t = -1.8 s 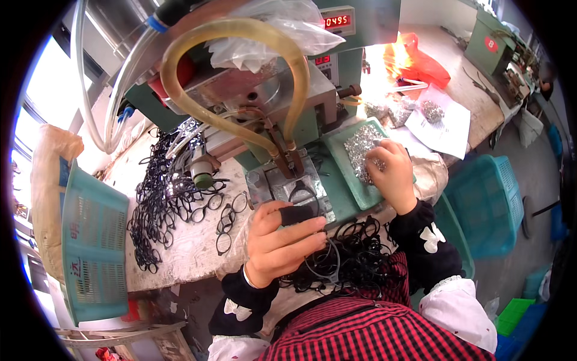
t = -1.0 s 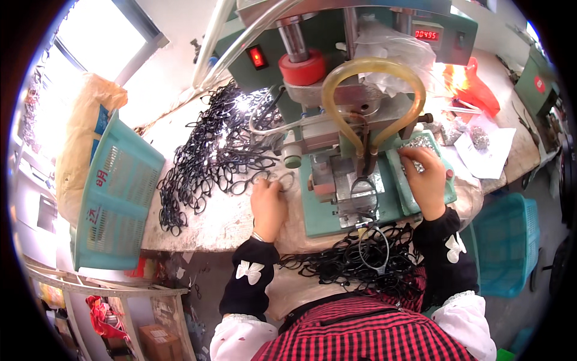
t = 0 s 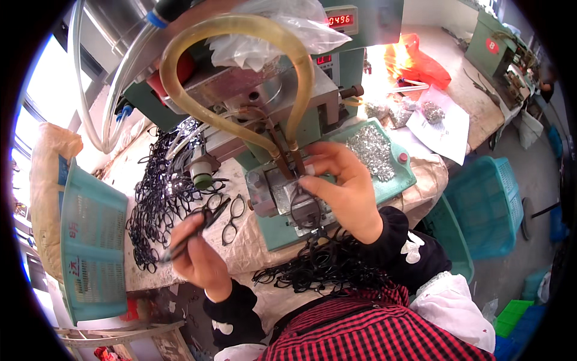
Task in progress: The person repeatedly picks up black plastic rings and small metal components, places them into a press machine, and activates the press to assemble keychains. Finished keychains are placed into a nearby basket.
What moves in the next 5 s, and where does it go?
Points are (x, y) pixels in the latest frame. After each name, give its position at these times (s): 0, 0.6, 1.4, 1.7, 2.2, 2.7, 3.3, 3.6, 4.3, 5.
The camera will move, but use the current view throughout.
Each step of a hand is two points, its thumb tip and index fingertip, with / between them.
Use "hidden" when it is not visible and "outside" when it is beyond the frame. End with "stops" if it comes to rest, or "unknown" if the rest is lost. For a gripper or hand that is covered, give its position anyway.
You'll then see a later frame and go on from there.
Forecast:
black plastic eyeglass frame: (196, 232) (316, 228) (319, 228) (319, 228) (319, 228) hidden hidden hidden hidden hidden
black plastic eyeglass frame: (234, 219) (234, 219) (234, 219) (221, 222) (207, 207) (316, 229) (319, 228) (319, 229) (319, 229) hidden
black plastic eyeglass frame: hidden (228, 195) (228, 195) (228, 195) (228, 195) (228, 195) (228, 195) (228, 195) (221, 200) (307, 218)
left hand: (189, 239)/(186, 225) (313, 237)/(328, 232) (226, 224)/(224, 210) (225, 221)/(224, 218) (211, 202)/(208, 203) (309, 248)/(318, 240) (318, 255)/(325, 248) (199, 212)/(194, 205) (212, 195)/(218, 195) (308, 248)/(314, 237)
right hand: (305, 182)/(309, 151) (373, 162)/(373, 155) (367, 141)/(365, 134) (376, 166)/(377, 159) (313, 176)/(320, 150) (335, 178)/(329, 156) (362, 150)/(362, 145) (366, 150)/(364, 146) (325, 172)/(325, 146) (338, 178)/(331, 156)

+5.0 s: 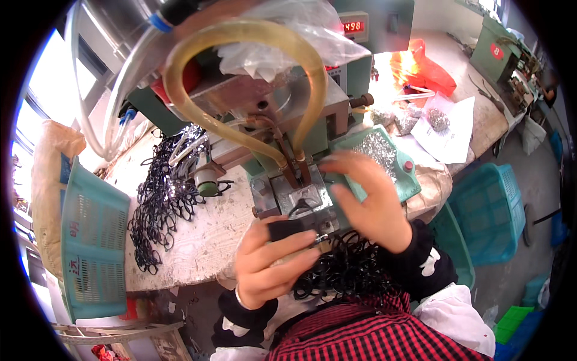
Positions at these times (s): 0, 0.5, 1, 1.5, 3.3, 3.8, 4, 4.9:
black plastic eyeglass frame: (308, 230) (329, 236) (327, 237) (327, 237) hidden hidden hidden hidden
black plastic eyeglass frame: hidden hidden (206, 186) (212, 223) (318, 240) (318, 240) (318, 240) hidden
black plastic eyeglass frame: hidden hidden hidden hidden (183, 251) (194, 215) (212, 222) (320, 241)
left hand: (308, 260)/(315, 250) (325, 251)/(334, 240) (210, 197)/(209, 188) (190, 201)/(203, 198) (192, 246)/(189, 236) (203, 228)/(192, 213) (219, 228)/(210, 214) (325, 223)/(337, 243)
right hand: (340, 191)/(335, 168) (376, 167)/(377, 163) (372, 172)/(369, 166) (391, 191)/(390, 184) (389, 163)/(387, 158) (379, 185)/(380, 178) (357, 192)/(357, 182) (372, 177)/(373, 169)

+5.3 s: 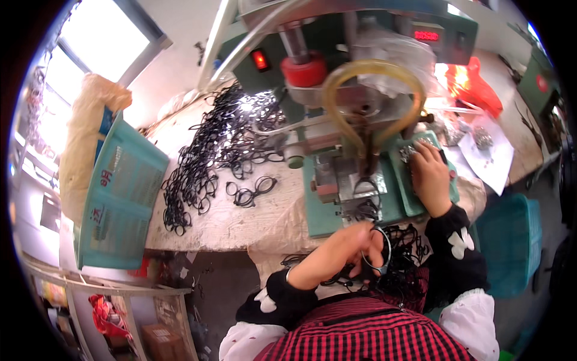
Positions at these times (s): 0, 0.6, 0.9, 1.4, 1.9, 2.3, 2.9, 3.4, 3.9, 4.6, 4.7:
black plastic eyeglass frame: hidden hidden (236, 178) (230, 162) (367, 246) (363, 227) (363, 226) (363, 226) hidden hidden hidden
black plastic eyeglass frame: (255, 190) (255, 190) (255, 190) (255, 190) (255, 190) (255, 190) (255, 190) (264, 202) (326, 227) (365, 220) (365, 221)
left hand: (368, 232)/(376, 244) (249, 178)/(247, 180) (251, 180)/(241, 183) (228, 159)/(231, 163) (363, 217)/(371, 239) (375, 211)/(380, 230) (240, 207)/(239, 205) (252, 203)/(250, 206) (348, 284)/(314, 264) (397, 262)/(372, 253) (393, 265)/(372, 254)
right hand: (416, 163)/(414, 158) (425, 170)/(426, 165) (427, 188)/(428, 181) (370, 172)/(381, 148) (411, 171)/(414, 160) (407, 156)/(408, 153) (424, 159)/(423, 152) (399, 179)/(400, 168) (364, 179)/(377, 146) (408, 173)/(409, 167) (408, 168)/(408, 162)

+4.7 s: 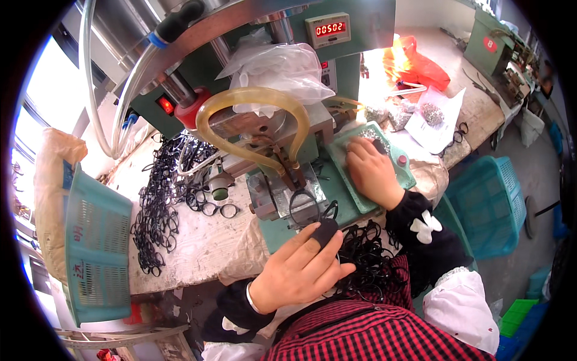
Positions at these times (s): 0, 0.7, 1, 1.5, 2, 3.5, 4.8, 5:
black plastic eyeglass frame: (219, 209) (223, 212) (217, 206) (190, 241) (312, 233) (316, 234) hidden hidden
black plastic eyeglass frame: hidden hidden hidden hidden hidden (209, 210) (319, 233) (317, 233)
left hand: (352, 267)/(326, 262) (216, 215)/(218, 204) (201, 204)/(208, 195) (188, 239)/(188, 219) (307, 243)/(323, 236) (219, 210)/(216, 208) (298, 250)/(306, 242) (190, 247)/(188, 240)
right hand: (354, 165)/(352, 158) (383, 172)/(383, 165) (349, 185)/(346, 176) (301, 187)/(306, 158) (363, 169)/(366, 158) (336, 183)/(332, 164) (376, 165)/(377, 160) (390, 157)/(387, 152)

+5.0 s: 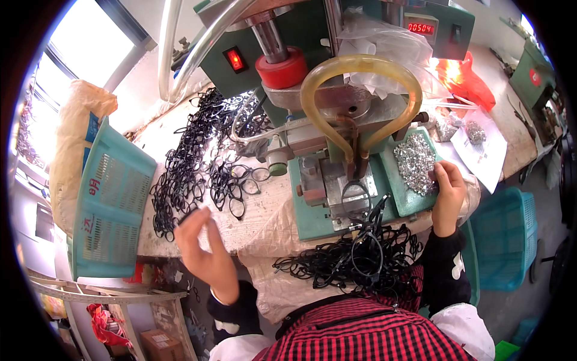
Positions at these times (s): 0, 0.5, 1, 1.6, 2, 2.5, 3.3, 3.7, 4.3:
black plastic eyeglass frame: (251, 174) (247, 171) (247, 185) (350, 222) (355, 229) (355, 229) (355, 229) hidden hidden
black plastic eyeglass frame: (236, 199) (236, 199) (236, 199) (236, 199) (236, 199) (236, 199) (245, 212) (290, 245) (357, 227)
left hand: (219, 220)/(218, 213) (243, 174)/(241, 166) (227, 174)/(235, 170) (343, 249)/(363, 237) (350, 238)/(371, 233) (209, 224)/(200, 223) (223, 209)/(228, 210) (320, 317)/(287, 291) (393, 266)/(371, 262)
right hand: (434, 167)/(433, 161) (426, 176)/(427, 170) (367, 176)/(373, 153) (380, 186)/(383, 156) (408, 175)/(410, 170) (418, 161)/(418, 156) (368, 176)/(373, 154) (354, 180)/(362, 146) (410, 166)/(412, 160)

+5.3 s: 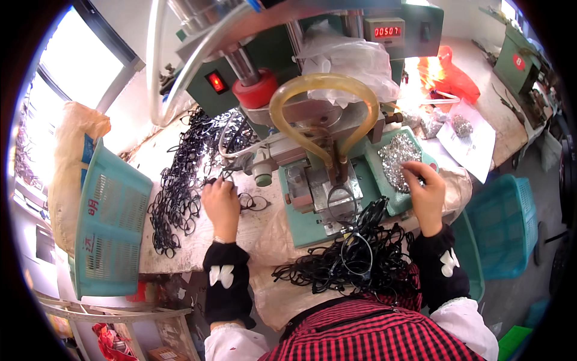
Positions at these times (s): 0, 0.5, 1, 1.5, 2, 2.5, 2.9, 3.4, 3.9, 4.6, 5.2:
black plastic eyeglass frame: (224, 185) (235, 215) (325, 218) (346, 231) (348, 231) (348, 231) (348, 231) hidden hidden hidden hidden
black plastic eyeglass frame: hidden hidden (249, 198) (249, 198) (249, 198) (250, 205) (253, 208) (273, 212) (348, 231) stops
black plastic eyeglass frame: hidden hidden hidden hidden hidden hidden hidden hidden (236, 204) (236, 204) (219, 204)
left hand: (233, 188)/(229, 187) (218, 208)/(218, 204) (319, 228)/(325, 219) (339, 239)/(354, 234) (199, 209)/(195, 204) (244, 199)/(243, 204) (237, 201)/(239, 194) (250, 235)/(264, 219) (353, 237)/(365, 228) (260, 288)/(276, 286) (214, 205)/(215, 202)
right hand: (405, 172)/(405, 164) (347, 177)/(353, 155) (371, 180)/(371, 162) (388, 170)/(390, 160) (400, 163)/(403, 161) (417, 181)/(417, 175) (351, 177)/(360, 147) (359, 200)/(362, 166) (408, 166)/(409, 161) (405, 169)/(404, 164) (372, 182)/(373, 167)

